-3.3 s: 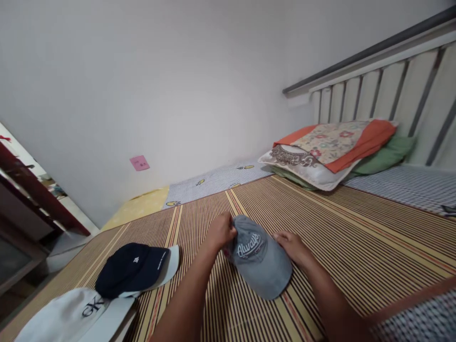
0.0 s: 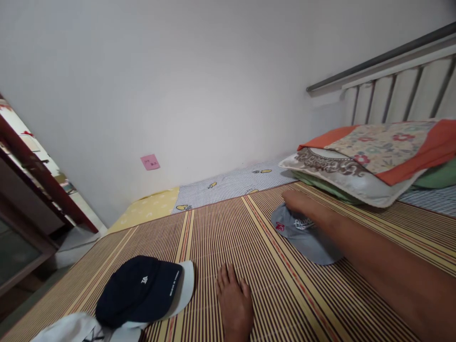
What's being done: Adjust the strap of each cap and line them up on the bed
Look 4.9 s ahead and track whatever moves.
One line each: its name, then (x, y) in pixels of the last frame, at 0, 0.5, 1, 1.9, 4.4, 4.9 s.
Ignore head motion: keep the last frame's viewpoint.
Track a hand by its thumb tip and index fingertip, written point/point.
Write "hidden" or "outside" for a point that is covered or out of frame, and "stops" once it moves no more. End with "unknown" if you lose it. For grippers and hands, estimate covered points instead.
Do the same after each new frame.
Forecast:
gray cap with white script lettering: hidden (305, 231) (305, 231) (304, 228) (294, 219) (295, 223)
left hand: (238, 279)/(230, 265) (237, 279)/(230, 264) (238, 274)/(232, 261) (268, 216)/(273, 217) unknown

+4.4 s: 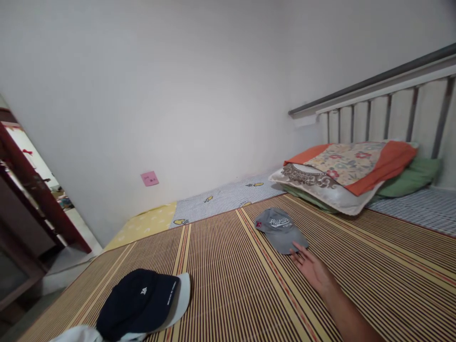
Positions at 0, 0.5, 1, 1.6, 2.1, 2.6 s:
right hand: (298, 246)/(294, 243) (303, 258)/(303, 255) outside outside (303, 257)/(305, 256) (296, 247)/(296, 246)

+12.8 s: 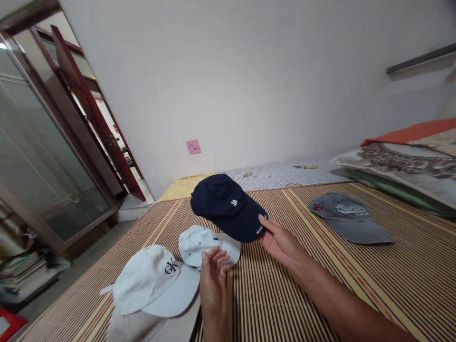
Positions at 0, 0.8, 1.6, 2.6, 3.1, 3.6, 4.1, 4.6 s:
navy cap with small white logo: (227, 206) (288, 288) (299, 287) (306, 299) (310, 297) (307, 291) (303, 294) (316, 280)
left hand: (205, 250)/(217, 248) (250, 268)/(251, 256) (259, 269)/(264, 262) (250, 269)/(272, 262) (264, 269)/(293, 273) (263, 270)/(278, 266) (256, 266)/(262, 259) (254, 258)/(257, 253)
right hand: (257, 214)/(252, 210) (309, 261)/(293, 259) (320, 251)/(300, 245) (318, 256)/(298, 268) (317, 267)/(294, 271) (321, 252)/(313, 249) (322, 251)/(318, 251) (340, 253)/(328, 242)

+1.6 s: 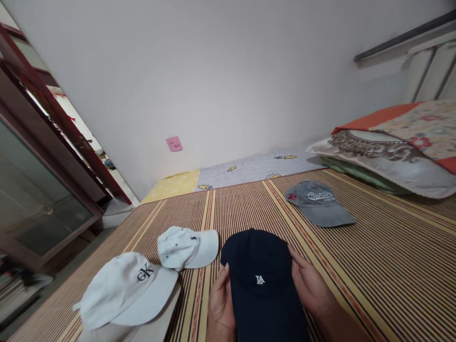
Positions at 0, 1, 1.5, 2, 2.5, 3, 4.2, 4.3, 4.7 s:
navy cap with small white logo: (261, 280) (263, 293) (265, 292) (265, 285) (265, 287) (265, 277) stops
left hand: (231, 265)/(235, 259) (221, 268)/(243, 258) (232, 267)/(258, 267) (233, 267)/(246, 262) (230, 263)/(235, 255) (215, 260)/(224, 253) (241, 267)/(241, 274) (239, 267)/(238, 275) (234, 266)/(235, 265)
right hand: (285, 242)/(270, 238) (279, 249)/(261, 262) (277, 260)/(258, 266) (284, 244)/(279, 241) (286, 242)/(284, 242) (295, 245)/(287, 234) (281, 260)/(289, 277) (280, 254)/(282, 262) (278, 263)/(292, 269)

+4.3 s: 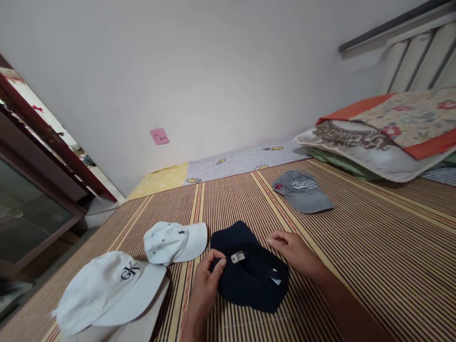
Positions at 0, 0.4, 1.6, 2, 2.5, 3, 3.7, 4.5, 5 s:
navy cap with small white logo: (248, 267) (249, 266) (254, 263) (257, 269) (257, 267) (261, 272) (260, 274) (257, 270) (257, 270)
left hand: (225, 257)/(225, 265) (221, 257)/(222, 256) (231, 262)/(233, 264) (243, 268)/(246, 271) (249, 270)/(248, 274) (244, 268)/(246, 274) (247, 273)/(246, 279) (242, 269)/(243, 274) (243, 270)/(245, 273)
right hand: (265, 241)/(267, 249) (263, 250)/(276, 255) (262, 251)/(265, 251) (273, 260)/(265, 247) (267, 291)/(258, 277) (281, 263)/(263, 242) (253, 270)/(249, 268) (260, 254)/(253, 256) (255, 267)/(263, 283)

